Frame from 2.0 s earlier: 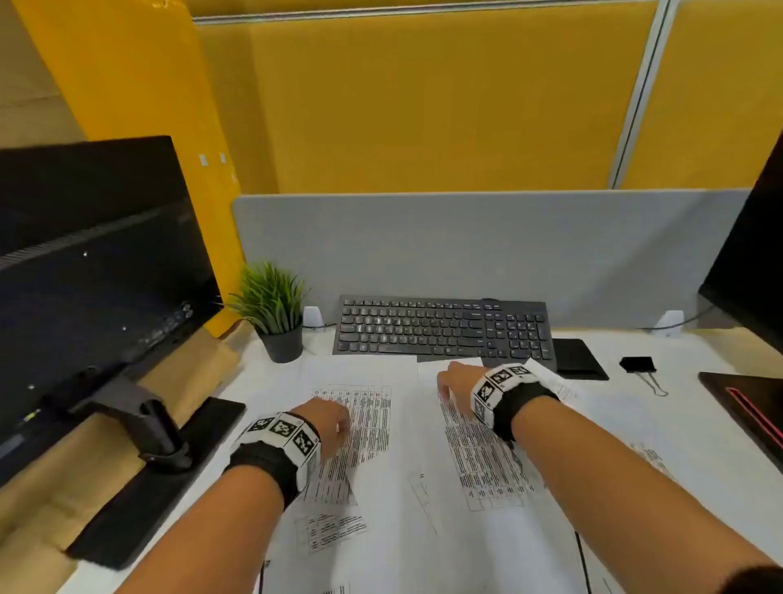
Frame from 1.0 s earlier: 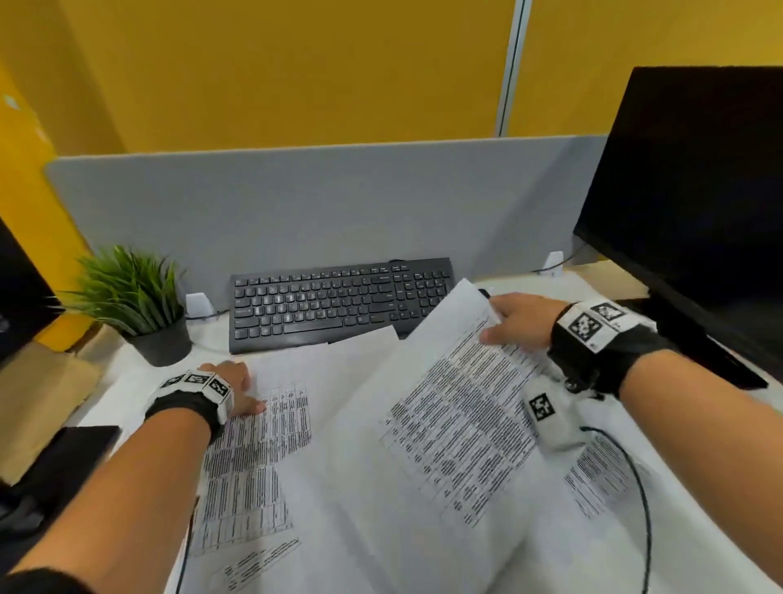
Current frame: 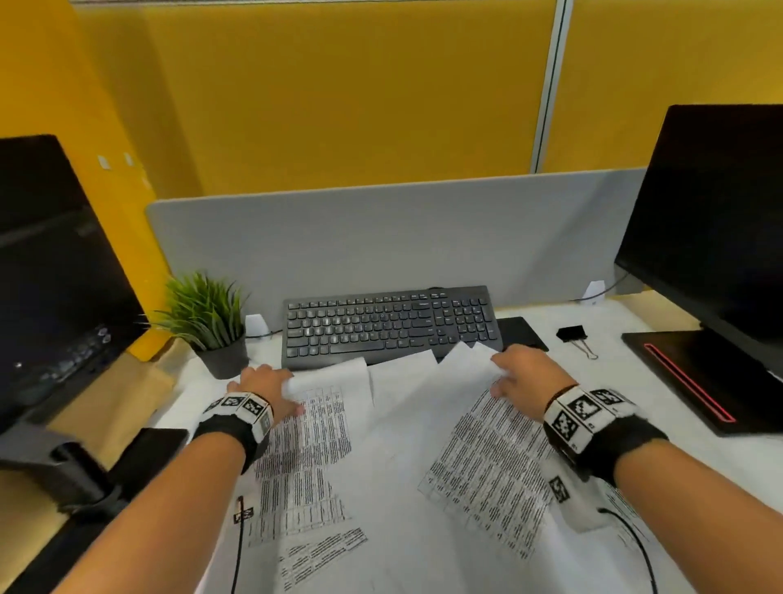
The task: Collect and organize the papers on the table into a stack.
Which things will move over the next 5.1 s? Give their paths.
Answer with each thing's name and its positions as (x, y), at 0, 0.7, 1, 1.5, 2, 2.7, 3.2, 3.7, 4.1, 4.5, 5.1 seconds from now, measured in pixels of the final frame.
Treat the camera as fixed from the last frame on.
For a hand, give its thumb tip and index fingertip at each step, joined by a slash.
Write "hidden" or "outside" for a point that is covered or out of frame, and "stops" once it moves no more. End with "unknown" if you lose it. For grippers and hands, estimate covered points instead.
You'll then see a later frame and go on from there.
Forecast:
stack of printed papers: (483, 465) (379, 435) (367, 432) (382, 428) (383, 423) (354, 412) (326, 332) (347, 358) (258, 390) (170, 423) (197, 421)
printed sheet with table: (306, 453) (261, 382) (220, 404) hidden hidden hidden hidden hidden hidden hidden hidden
printed sheet with table: hidden hidden hidden hidden hidden (487, 435) (487, 435) (487, 435) (487, 435) (487, 435) (480, 456)
printed sheet with table: hidden hidden hidden hidden hidden (342, 536) (342, 536) (342, 536) (342, 536) (353, 513) (332, 469)
left hand: (304, 405)/(292, 374) (273, 399)/(249, 339) (310, 428)/(283, 393) (313, 429)/(244, 374) (330, 408)/(219, 314) (265, 456)/(261, 439) (288, 401)/(239, 346) (270, 405)/(245, 381) (214, 450)/(193, 429) (138, 479)/(124, 472) (146, 479)/(129, 454)
right hand: (493, 388)/(499, 391) (384, 334)/(366, 328) (367, 324)/(376, 249) (435, 399)/(460, 345) (431, 373)/(406, 345) (465, 397)/(516, 331) (421, 338)/(422, 307) (414, 377)/(421, 338) (386, 468)/(409, 409) (407, 464)/(414, 452) (479, 409)/(457, 377)

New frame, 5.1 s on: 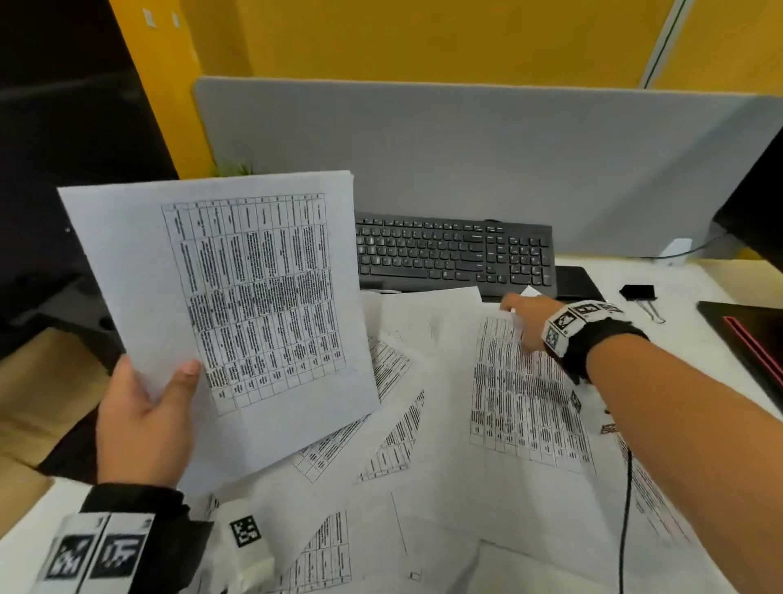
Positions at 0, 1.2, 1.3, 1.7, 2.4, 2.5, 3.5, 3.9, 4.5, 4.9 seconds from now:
stack of printed papers: (239, 312) (201, 322) (182, 329) (207, 329) (250, 328) (272, 323) (250, 322) (231, 325) (205, 329) (231, 328)
printed sheet with table: (373, 386) (373, 386) (364, 380) (437, 390) (625, 419) (609, 391) hidden hidden hidden hidden
printed sheet with table: hidden hidden hidden hidden hidden hidden hidden (588, 426) (552, 439) (572, 330)
left hand: (189, 358)/(173, 332) (163, 375)/(139, 356) (146, 385)/(125, 361) unknown
right hand: (523, 353)/(504, 318) (401, 271)/(405, 260) (384, 359)/(407, 345) (472, 337)/(481, 295) (608, 351)/(597, 341) (602, 318)/(595, 312) (435, 287)/(441, 287) (406, 386)/(427, 352) (555, 367)/(581, 351) (602, 273)/(599, 262)

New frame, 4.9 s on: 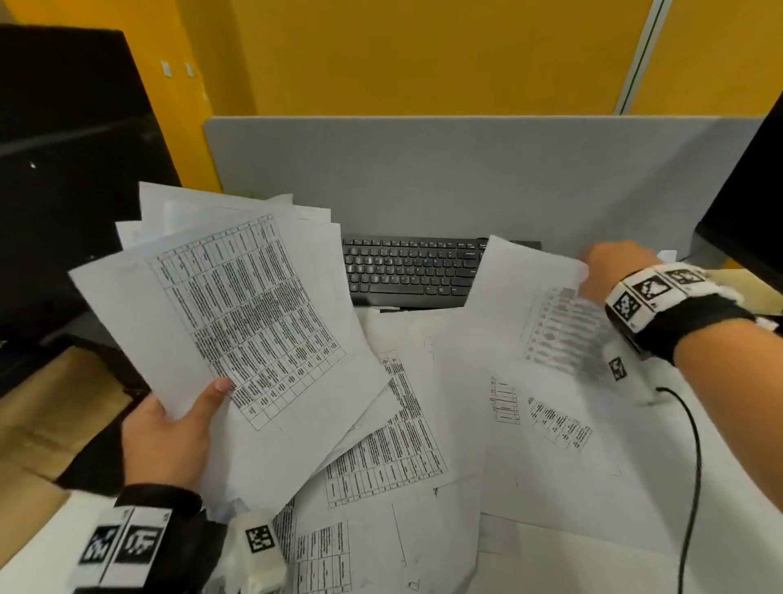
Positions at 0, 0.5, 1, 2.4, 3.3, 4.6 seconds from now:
stack of printed papers: (239, 343) (358, 329) (382, 280) (405, 331) (401, 343) hidden
printed sheet with table: (557, 337) (396, 328) hidden hidden hidden hidden
left hand: (227, 380)/(205, 367) (302, 365)/(292, 349) (324, 328)/(282, 292) (280, 357)/(271, 334) (322, 331)/(315, 314) unknown
right hand: (585, 284)/(582, 274) (447, 256)/(443, 249) (466, 274)/(481, 239) (510, 318)/(557, 271) (466, 315)/(481, 213) unknown

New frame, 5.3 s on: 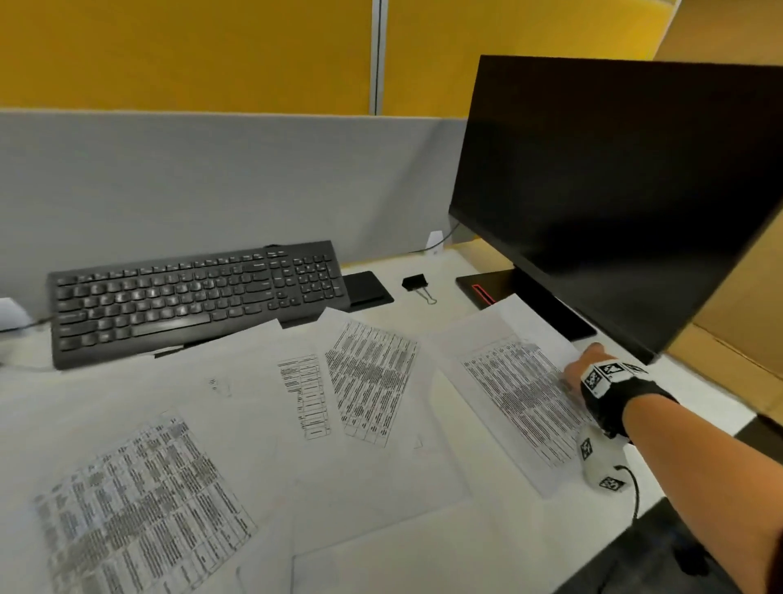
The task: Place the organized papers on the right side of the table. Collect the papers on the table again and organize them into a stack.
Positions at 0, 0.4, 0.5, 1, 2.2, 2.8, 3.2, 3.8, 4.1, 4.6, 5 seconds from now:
second stack of printed papers: (371, 380) (369, 379) (369, 378) (352, 306) (316, 440) (303, 388) (258, 274) (139, 435) (121, 430) (134, 342) (128, 358)
printed sheet with table: (147, 508) (147, 508) (147, 508) (150, 520) outside outside outside hidden hidden hidden hidden

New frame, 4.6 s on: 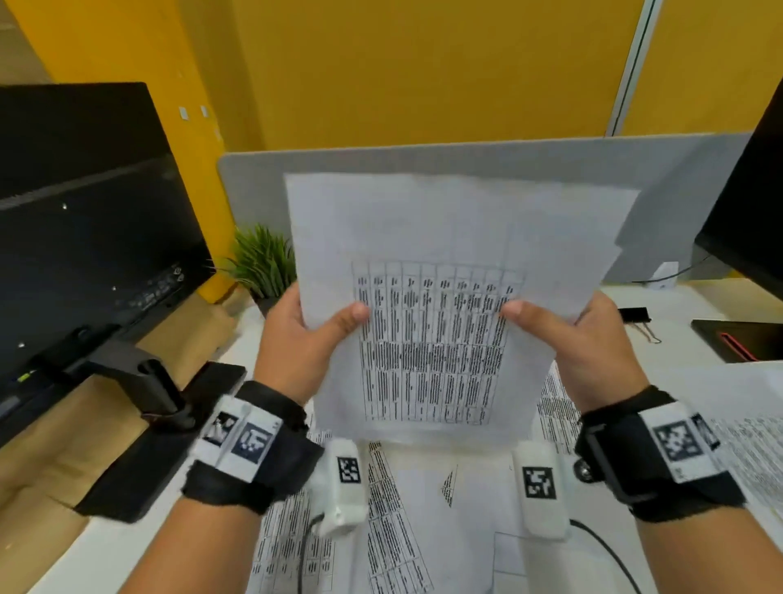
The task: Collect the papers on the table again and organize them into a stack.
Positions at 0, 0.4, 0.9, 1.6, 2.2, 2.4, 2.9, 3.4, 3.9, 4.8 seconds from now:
second stack of printed papers: (440, 312) (434, 323) (437, 332) (419, 307) (328, 338) (183, 375) (104, 424) (90, 419) (260, 360) (193, 394)
printed sheet with table: (288, 545) (288, 545) (288, 545) (288, 545) (288, 545) (288, 545) (263, 497) (295, 408) (231, 444) hidden
left hand: (378, 310)/(343, 272) (370, 311)/(306, 273) (316, 339)/(312, 318) (349, 287)/(248, 228) (266, 351)/(259, 337) (128, 374)/(109, 362) (37, 432)/(20, 418) (19, 430)/outside (202, 341)/(217, 349) (153, 429)/(133, 417)
right hand: (506, 307)/(512, 273) (501, 304)/(508, 273) (523, 316)/(586, 266) (486, 268)/(482, 259) (432, 343)/(441, 315) (347, 389)/(343, 364) (346, 420)/(342, 397) (397, 319)/(373, 317) (326, 249)/(313, 256) (362, 344)/(368, 343)

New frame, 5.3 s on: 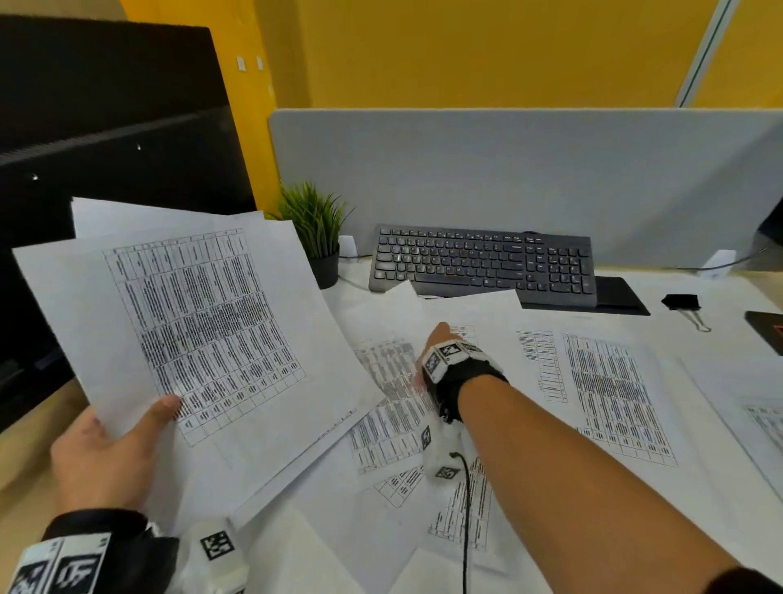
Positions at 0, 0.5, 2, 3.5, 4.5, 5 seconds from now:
second stack of printed papers: (236, 347) (220, 356) (427, 385) (457, 241) (446, 249) (448, 289)
right hand: (422, 375)/(443, 335) (445, 388)/(461, 380) (512, 343)/(517, 322) (545, 270)/(552, 225) (564, 262)/(591, 221) (525, 281)/(537, 265)

